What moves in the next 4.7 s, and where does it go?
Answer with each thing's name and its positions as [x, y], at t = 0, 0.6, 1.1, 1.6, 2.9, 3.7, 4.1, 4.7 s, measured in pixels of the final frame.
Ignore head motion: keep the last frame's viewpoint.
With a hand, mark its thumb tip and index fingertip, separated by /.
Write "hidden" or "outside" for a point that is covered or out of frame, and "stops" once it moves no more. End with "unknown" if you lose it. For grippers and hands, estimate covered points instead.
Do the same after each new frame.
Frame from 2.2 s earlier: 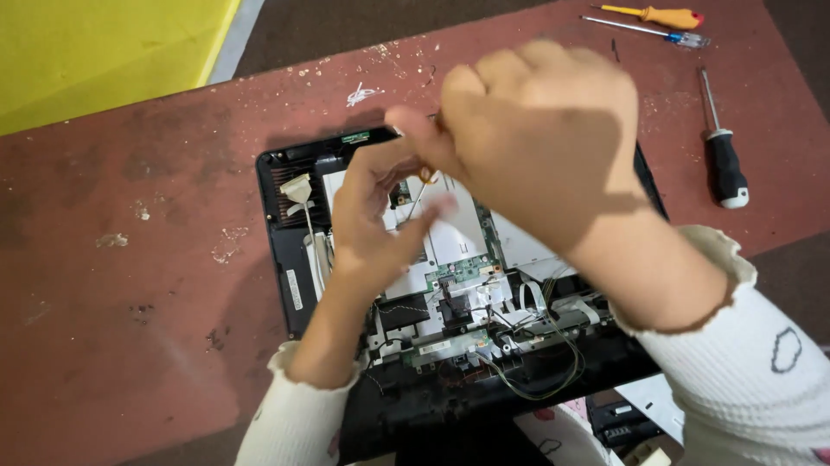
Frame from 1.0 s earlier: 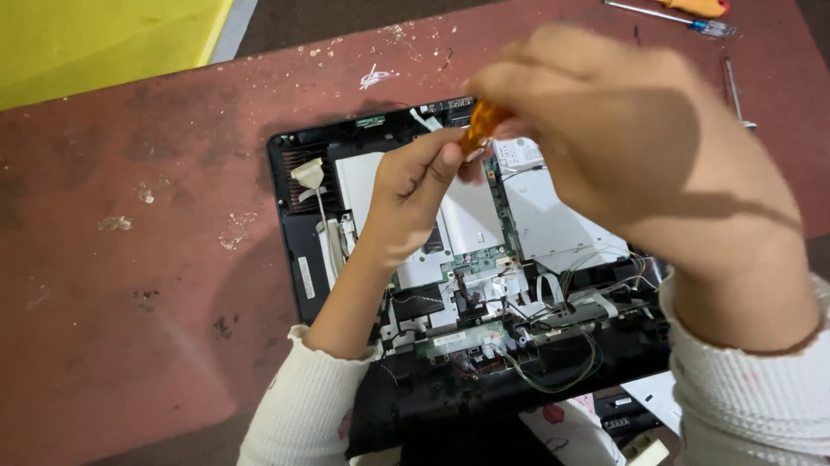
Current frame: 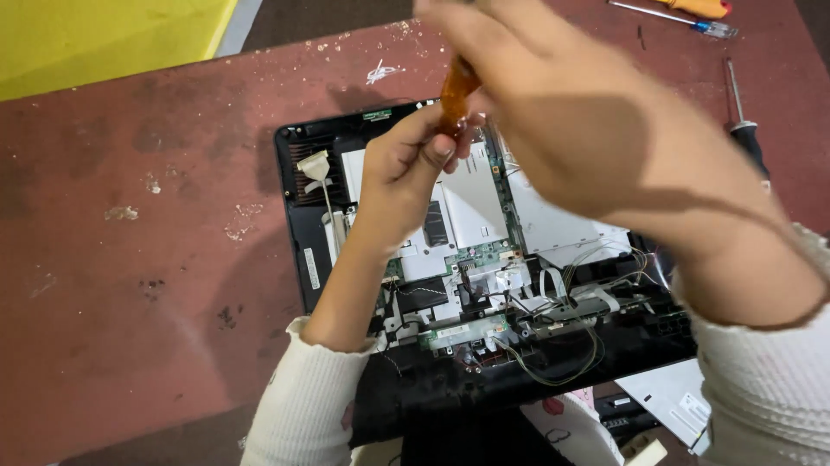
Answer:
screwdriver with translucent orange handle: [451, 119] [473, 136] [479, 186] [478, 188] [432, 227] [450, 226] [452, 232] [456, 241]
left hand: [448, 140]/[476, 115] [460, 161]/[476, 144] [469, 198]/[479, 205] [473, 200]/[476, 207] [492, 237]/[467, 218] [440, 202]/[491, 228] [500, 230]/[519, 193] [454, 256]/[492, 226]
right hand: [522, 86]/[429, 9] [482, 135]/[454, 70] [522, 177]/[482, 143] [517, 168]/[484, 146] [547, 223]/[440, 186] [585, 181]/[453, 188] [450, 184]/[547, 185] [420, 181]/[523, 206]

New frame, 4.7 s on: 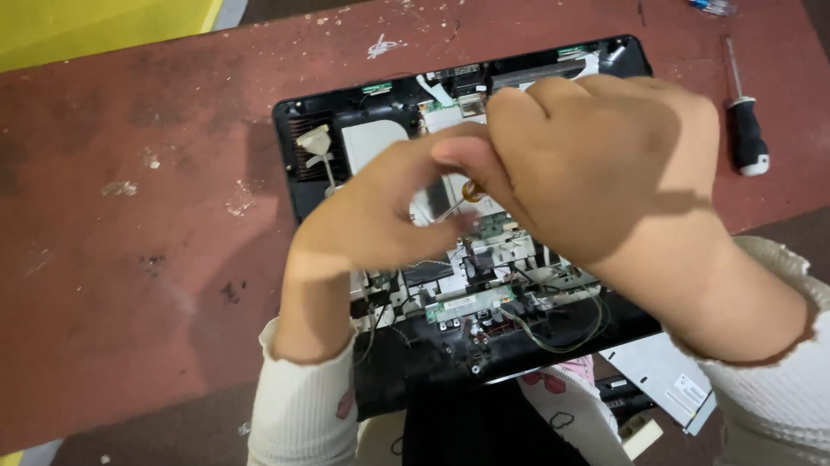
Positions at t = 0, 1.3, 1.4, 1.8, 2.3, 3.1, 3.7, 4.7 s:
screwdriver with translucent orange handle: [472, 192] [511, 174] [503, 179] [528, 172] [532, 174] [528, 182] [497, 187] [548, 124]
left hand: [470, 209]/[509, 175] [508, 182]/[509, 137] [520, 175]/[529, 148] [526, 184]/[535, 147] [513, 185]/[536, 146] [520, 194]/[551, 172] [548, 219]/[495, 203] [600, 178]/[569, 98]
right hand: [436, 131]/[540, 153] [510, 99]/[587, 139] [529, 147]/[517, 105] [574, 168]/[559, 169] [598, 173]/[555, 169] [578, 137]/[523, 153] [623, 167]/[501, 164] unknown

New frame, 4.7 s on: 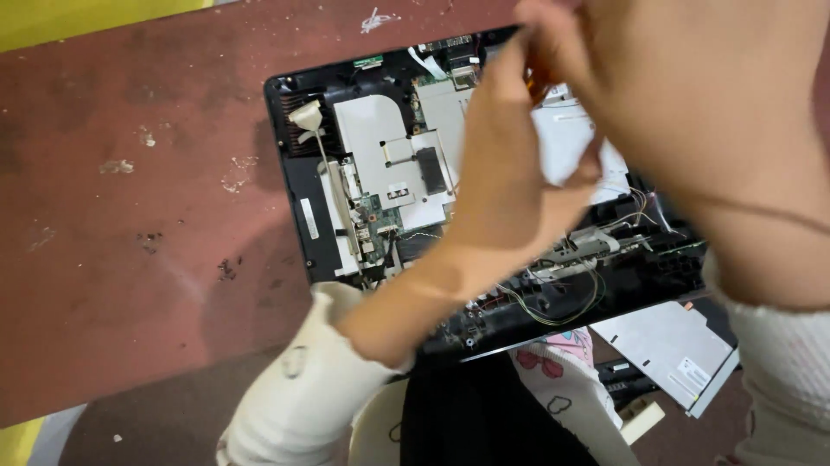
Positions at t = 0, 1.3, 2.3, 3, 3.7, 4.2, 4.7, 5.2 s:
screwdriver with translucent orange handle: [534, 83] [500, 120] [507, 120] [508, 157] [577, 178] [625, 192] [725, 176] [711, 143]
left hand: [589, 139]/[555, 53] [557, 169]/[507, 132] [556, 169]/[508, 143] [558, 181]/[535, 173] [550, 162]/[556, 151] [528, 210]/[519, 127] [450, 199]/[432, 148] [442, 205]/[427, 155]

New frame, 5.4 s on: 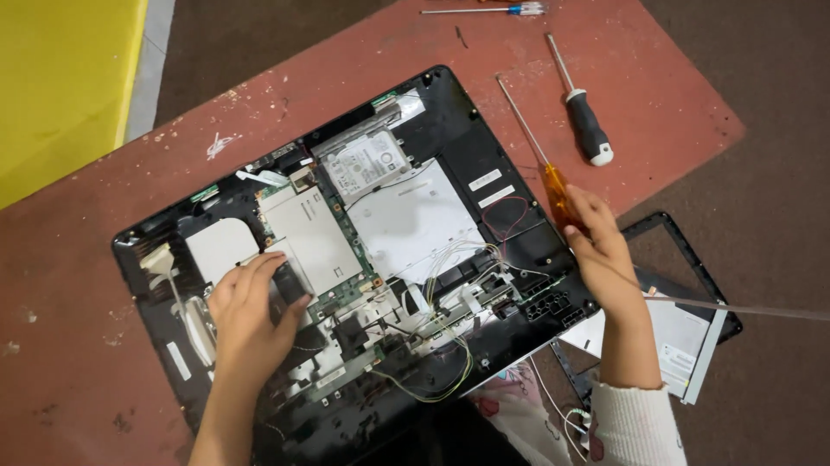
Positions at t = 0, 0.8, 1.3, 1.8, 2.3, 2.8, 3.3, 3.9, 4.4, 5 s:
left hand: [308, 301]/[284, 260] [310, 299]/[282, 260] [301, 310]/[279, 258] [297, 308]/[279, 258] [298, 308]/[277, 258] [276, 301]/[254, 251] [259, 385]/[249, 353] [249, 379]/[234, 361] [249, 382]/[244, 380] [204, 390]/[191, 396]
right hand: [570, 225]/[566, 186] [569, 228]/[559, 195] [567, 224]/[561, 188] [567, 224]/[556, 190] [550, 234]/[546, 211] [395, 335]/[377, 318] [310, 363]/[287, 336] [298, 359]/[304, 360] [304, 402]/[300, 399] [332, 370]/[317, 355]

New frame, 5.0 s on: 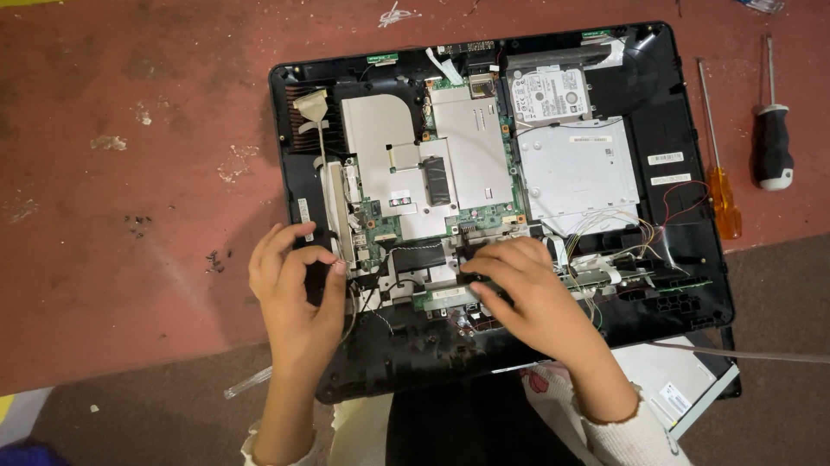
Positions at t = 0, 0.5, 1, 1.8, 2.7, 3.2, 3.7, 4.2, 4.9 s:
left hand: [341, 263]/[333, 264] [344, 276]/[364, 268] [374, 274]/[384, 260] [379, 272]/[383, 269] stops
right hand: [472, 290]/[461, 271] [495, 279]/[488, 263] [498, 257]/[489, 234] [453, 302]/[451, 290] [458, 290]/[445, 279] [484, 307]/[485, 283] [480, 302]/[486, 285] [417, 314]/[415, 291] [418, 309]/[423, 291]

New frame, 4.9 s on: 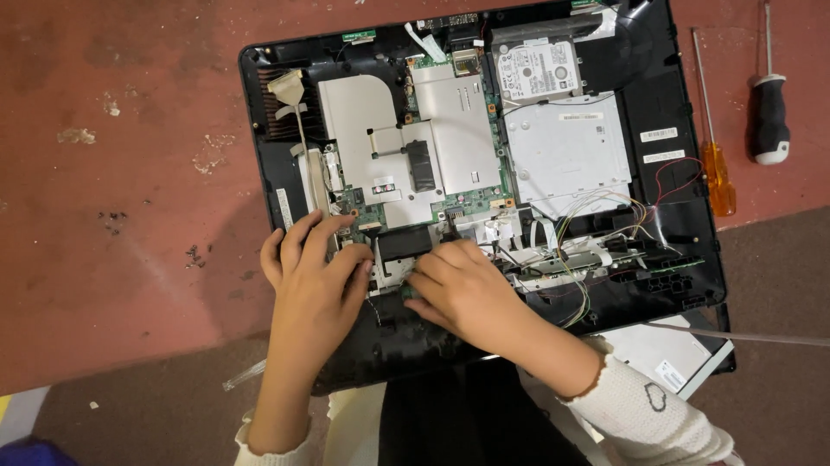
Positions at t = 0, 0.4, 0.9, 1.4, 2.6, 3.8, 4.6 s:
left hand: [364, 263]/[368, 262] [366, 262]/[369, 261] [365, 262]/[369, 261] [367, 261]/[369, 261] [365, 260]/[369, 264] [365, 259]/[369, 264] [381, 271]/[383, 258]
right hand: [407, 298]/[412, 280] [401, 296]/[401, 283] [431, 295]/[422, 279] [494, 209]/[497, 206] [455, 223]/[456, 206] [455, 223]/[455, 208] outside

